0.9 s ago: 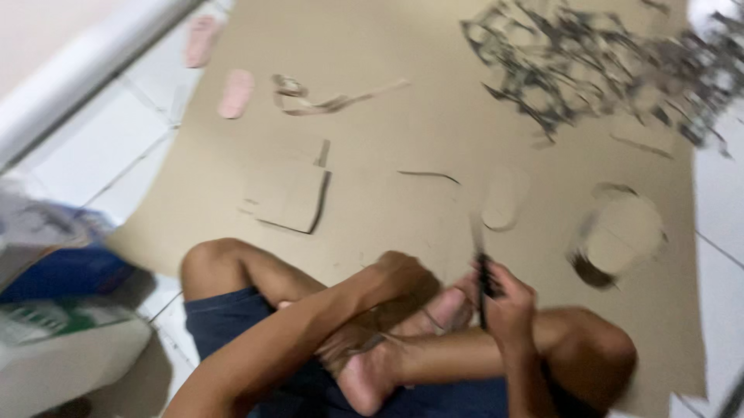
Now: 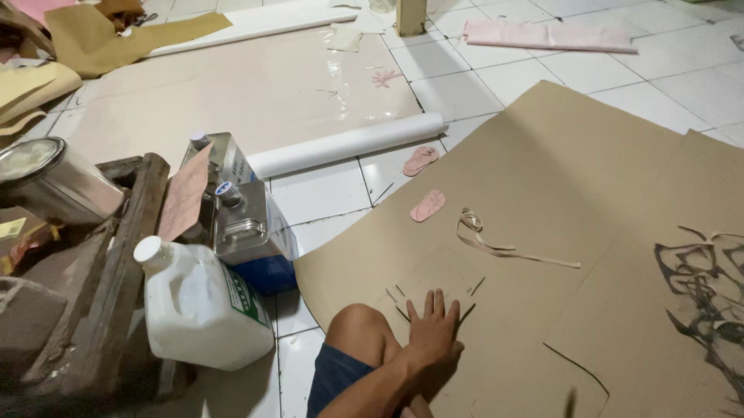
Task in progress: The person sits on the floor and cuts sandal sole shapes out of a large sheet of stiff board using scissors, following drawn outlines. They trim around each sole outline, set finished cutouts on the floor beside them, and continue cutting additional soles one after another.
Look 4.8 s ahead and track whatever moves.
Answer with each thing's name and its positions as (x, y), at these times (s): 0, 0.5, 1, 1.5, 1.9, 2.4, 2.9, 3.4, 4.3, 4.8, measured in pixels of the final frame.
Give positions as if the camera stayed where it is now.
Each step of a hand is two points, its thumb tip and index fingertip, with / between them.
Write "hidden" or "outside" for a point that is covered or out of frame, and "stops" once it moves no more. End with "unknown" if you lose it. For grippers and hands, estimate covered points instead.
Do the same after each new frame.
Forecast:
board piece with two sole outlines: (439, 295) (457, 305) (506, 408) outside (510, 360) (518, 390) (513, 408) outside outside outside
left hand: (472, 346)/(463, 287) (493, 340)/(466, 287) (491, 385)/(477, 338) outside outside outside outside outside outside outside

